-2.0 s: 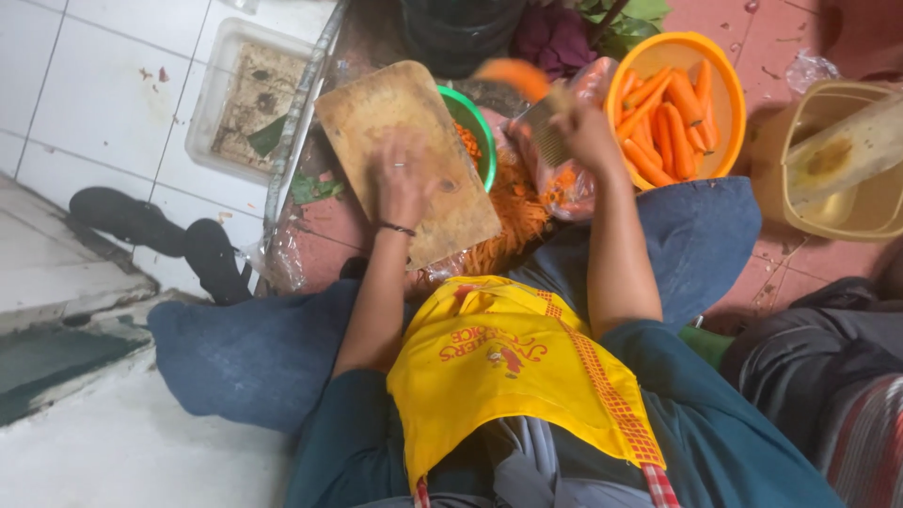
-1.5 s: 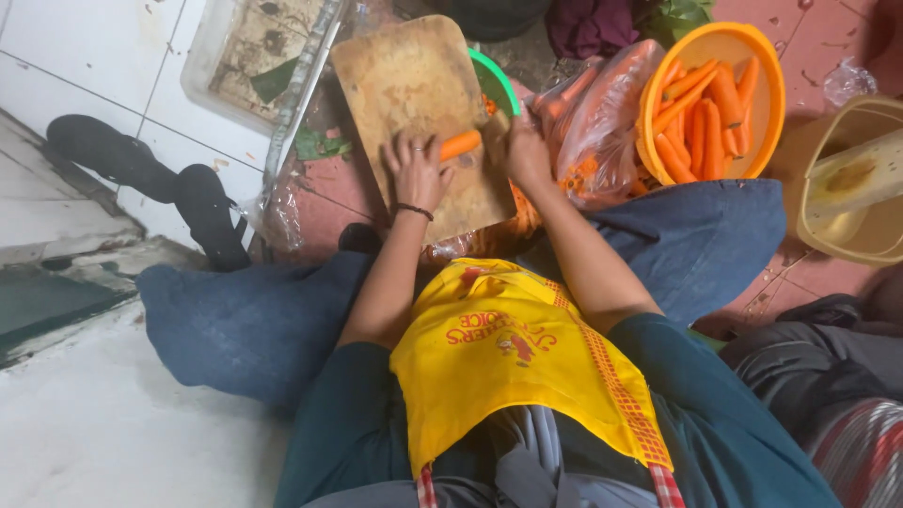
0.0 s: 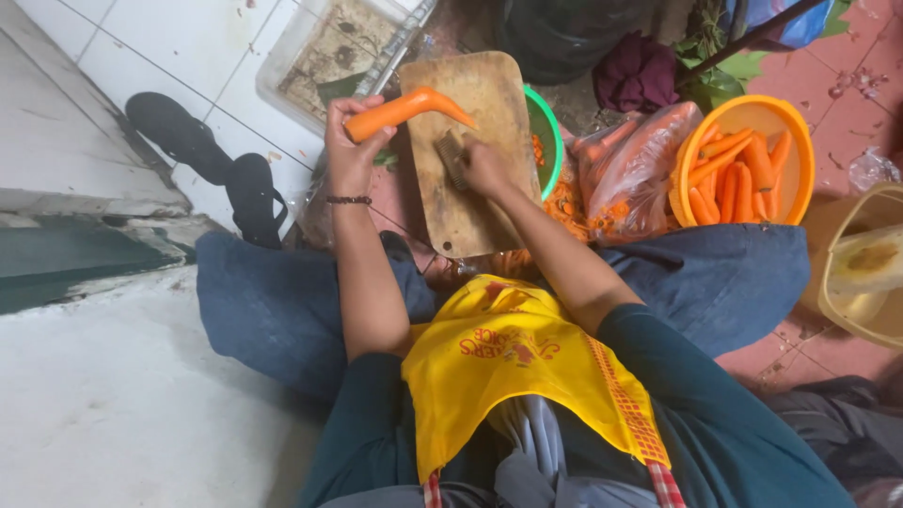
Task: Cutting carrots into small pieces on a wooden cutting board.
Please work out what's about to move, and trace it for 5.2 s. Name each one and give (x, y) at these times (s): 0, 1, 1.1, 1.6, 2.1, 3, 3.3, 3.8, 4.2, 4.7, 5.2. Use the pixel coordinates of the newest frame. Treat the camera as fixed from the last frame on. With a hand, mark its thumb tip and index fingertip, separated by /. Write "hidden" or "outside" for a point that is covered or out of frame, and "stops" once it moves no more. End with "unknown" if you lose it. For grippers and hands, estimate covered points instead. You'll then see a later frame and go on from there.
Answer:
wooden-handled crinkle cutter: (453, 155) (516, 140) (511, 133) (586, 169) (497, 140) (539, 147) (545, 155) (502, 161) (511, 162) (497, 170) (502, 162)
peeled carrot (thick part): (399, 110) (486, 160) (483, 156) (483, 162) (472, 141) (455, 117) (468, 123) stops
thin carrot tip piece: hidden hidden hidden hidden hidden (505, 149) (506, 162) (499, 170) (513, 141) stops
left hand: (393, 129)/(364, 110) (483, 194)/(466, 165) (480, 198)/(464, 166) (471, 191)/(469, 164) (474, 180)/(481, 152) (476, 158)/(480, 126) (498, 180)/(499, 159) (498, 182)/(496, 166) (494, 194)/(493, 174) (489, 186)/(486, 180) (493, 183)/(490, 174)
right hand: (460, 159)/(468, 155) (521, 150)/(525, 145) (521, 143)/(521, 133) (578, 170)/(592, 157) (503, 148)/(508, 140) (538, 146)/(548, 132) (545, 158)/(556, 146) (514, 176)/(515, 161) (514, 177)/(525, 165) (510, 180)/(509, 165) (506, 180)/(506, 150)

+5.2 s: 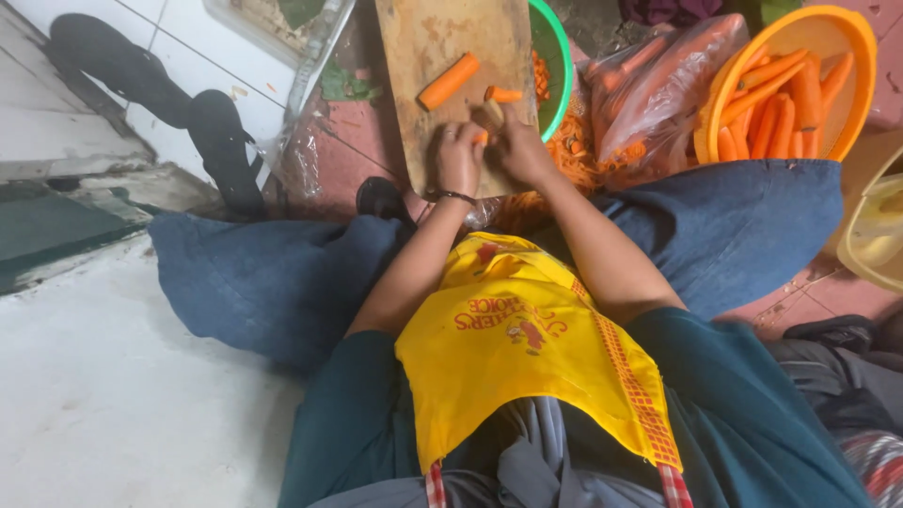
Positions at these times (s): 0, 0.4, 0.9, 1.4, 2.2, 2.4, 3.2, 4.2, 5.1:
short carrot chunk: (480, 138) (476, 133) (475, 135) (477, 134) (476, 132) (475, 132) (468, 124) (447, 132) (477, 125)
left hand: (478, 140)/(476, 129) (474, 136)/(471, 130) (471, 136)/(468, 132) (472, 137)/(471, 124) (479, 142)/(477, 123) (476, 141)/(474, 125) (470, 133)/(469, 128) (438, 128)/(436, 121) (469, 121)/(469, 120)
right hand: (494, 139)/(496, 102) (490, 143)/(497, 120) (484, 142)/(490, 120) (508, 132)/(511, 112) (492, 146)/(506, 121) (500, 139)/(504, 121) (487, 133)/(491, 102) (495, 144)/(506, 119) (495, 127)/(500, 115)

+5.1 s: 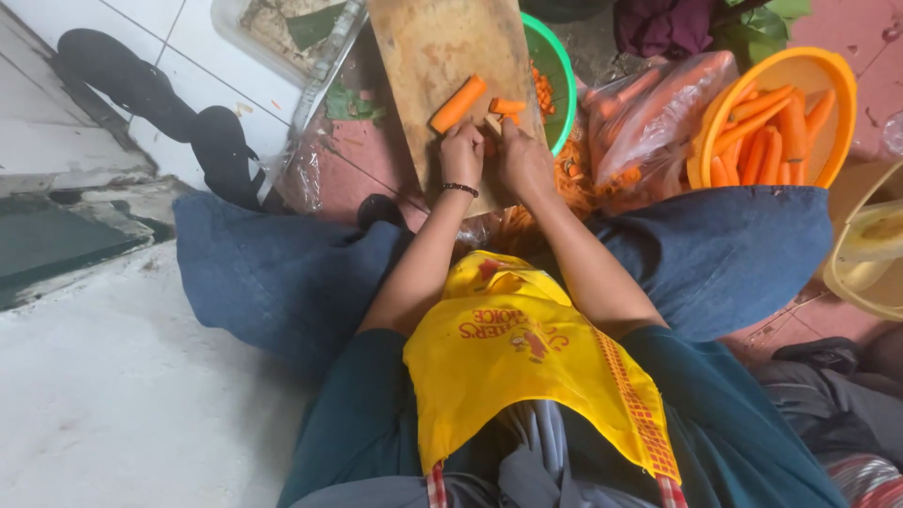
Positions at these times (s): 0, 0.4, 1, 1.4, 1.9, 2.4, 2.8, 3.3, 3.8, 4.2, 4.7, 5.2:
wooden cutting board: (457, 96) (457, 96) (457, 96) (457, 96) (457, 96) (457, 96) (457, 96) (457, 96) (457, 96) (469, 76) (460, 101) (460, 101)
wooden-handled crinkle cutter: (494, 130) (493, 132) (525, 137) (515, 138) (501, 137) (492, 131) (483, 131) (483, 165) (542, 100) (566, 103) (554, 78) (507, 118)
thin carrot tip piece: (508, 106) (508, 106) (508, 106) (508, 106) (508, 106) (508, 106) (508, 106) (508, 103) (492, 147) (490, 129) (490, 129) (481, 128)
left hand: (476, 140)/(476, 138) (478, 141)/(479, 137) (486, 154)/(497, 131) (484, 158)/(483, 139) (485, 156)/(484, 140) (478, 149)/(481, 138) (475, 144)/(476, 137) (486, 94)/(508, 86) (474, 143)/(487, 138) (407, 112)/(388, 88) (421, 118)/(387, 92) (476, 129)/(473, 117)
right hand: (502, 145)/(507, 134) (501, 145)/(510, 133) (527, 146)/(536, 138) (519, 151)/(530, 142) (508, 154)/(516, 141) (499, 150)/(504, 130) (485, 150)/(496, 135) (494, 176)/(492, 159) (541, 114)/(555, 111) (573, 103)/(585, 87) (556, 82)/(571, 71) (516, 132)/(525, 116)

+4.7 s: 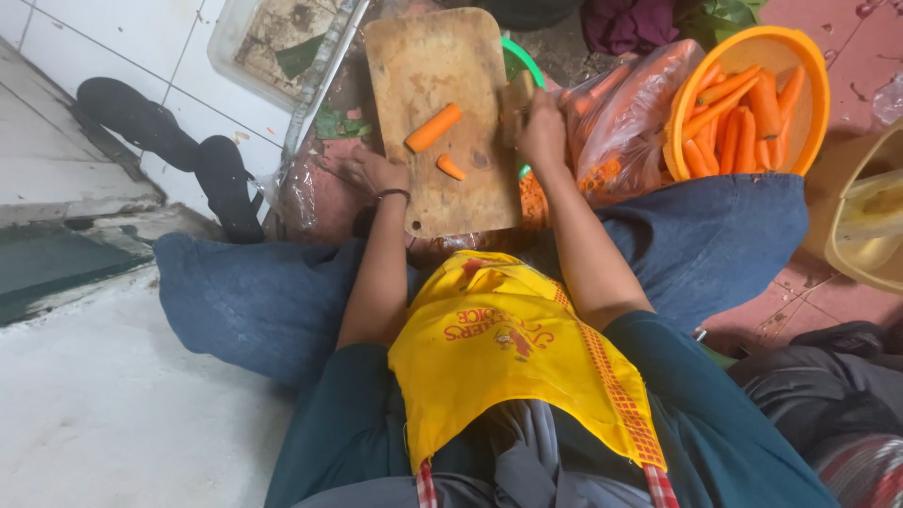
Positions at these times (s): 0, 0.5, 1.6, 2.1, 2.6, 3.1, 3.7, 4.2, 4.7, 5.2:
wooden-handled crinkle cutter: (516, 107) (476, 148) (464, 152) (452, 156) (483, 146) (458, 162) (446, 163) (480, 148) (485, 153) (480, 146)
thin carrot tip piece: (451, 168) (446, 161) (436, 167) (432, 165) (446, 172) (433, 174) (434, 172) (448, 171) (448, 165) (455, 172)
left hand: (399, 155)/(365, 135) (450, 161)/(445, 150) (454, 170)/(447, 157) (444, 166)/(445, 160) (457, 171)/(445, 151) (452, 169)/(440, 160) (447, 173)/(439, 159) (460, 174)/(442, 152) (455, 170)/(440, 154) (460, 182)/(458, 157)
right hand: (519, 111)/(532, 99) (486, 161)/(493, 145) (469, 166)/(477, 153) (457, 170)/(464, 162) (481, 153)/(496, 147) (464, 172)/(473, 164) (466, 172)/(463, 163) (477, 153)/(495, 147) (490, 166)/(498, 161) (489, 152)/(495, 147)

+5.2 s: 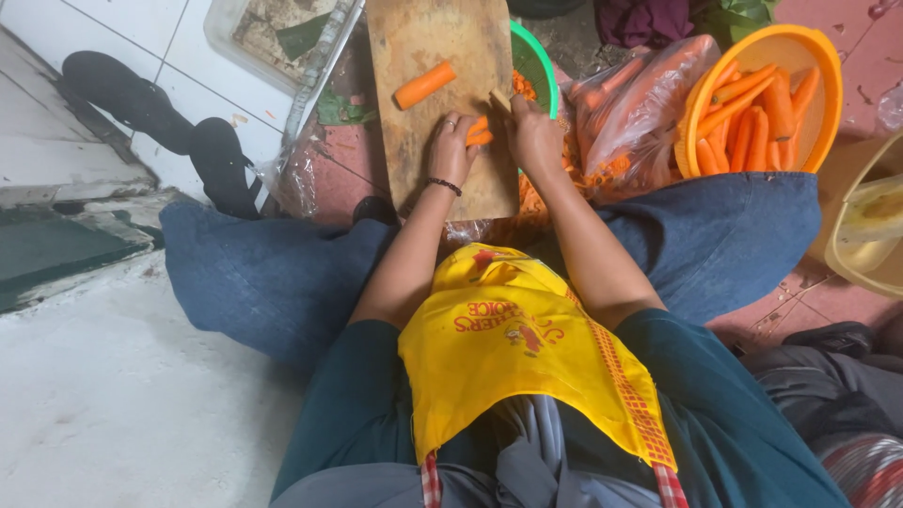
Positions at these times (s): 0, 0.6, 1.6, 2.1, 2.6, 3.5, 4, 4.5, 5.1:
wooden-handled crinkle cutter: (501, 109) (485, 109) (483, 111) (471, 121) (464, 131) (465, 131) (462, 104) (444, 97) (444, 110)
peeled carrot (thick part): (425, 83) (425, 83) (425, 83) (425, 83) (431, 84) (417, 94) (440, 122) stops
left hand: (475, 148)/(476, 121) (475, 143)/(474, 120) (468, 140)/(470, 126) (466, 135)/(468, 131) (423, 106)/(423, 74) (410, 106)/(398, 94) (452, 130)/(448, 111) (439, 128)/(444, 110) (439, 132)/(446, 116)
right hand: (510, 116)/(517, 111) (496, 121)/(502, 110) (489, 124)/(496, 116) (484, 132)/(488, 127) (465, 141)/(479, 128) (466, 118)/(479, 111) (473, 117)/(480, 99) (464, 116)/(462, 100) (461, 122)/(463, 107)

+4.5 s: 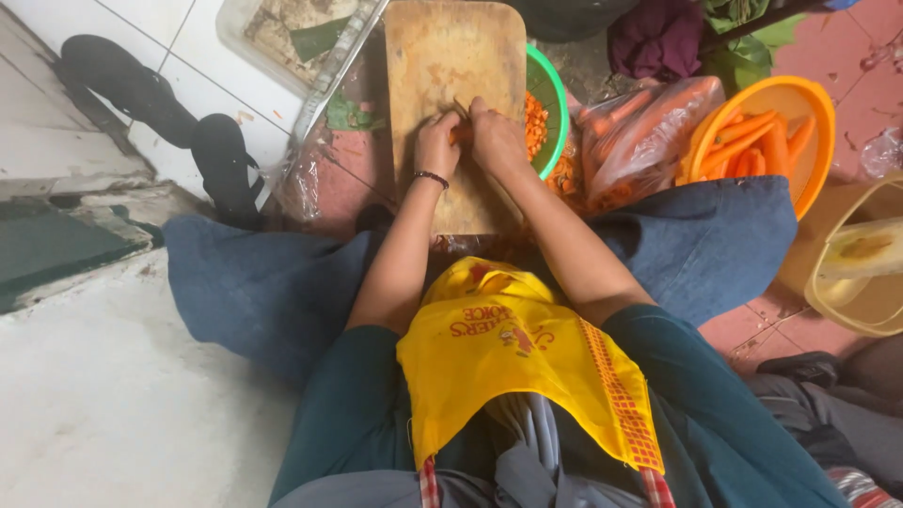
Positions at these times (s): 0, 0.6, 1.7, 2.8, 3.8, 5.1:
wooden-handled crinkle cutter: (461, 113) (461, 126) (465, 116) (478, 121) (487, 124) (487, 120)
peeled carrot (thick part): (457, 134) (451, 135) (454, 129) (464, 137) (469, 142) (475, 154)
left hand: (451, 143)/(458, 125) (450, 147)/(459, 131) (450, 132)/(457, 122) (469, 144)/(461, 132) (480, 154)/(466, 132) (476, 156)/(478, 148)
right hand: (480, 134)/(480, 117) (477, 139)/(479, 125) (477, 136)/(479, 124) (485, 131)/(493, 123) (490, 137)/(504, 129) (495, 146)/(495, 99)

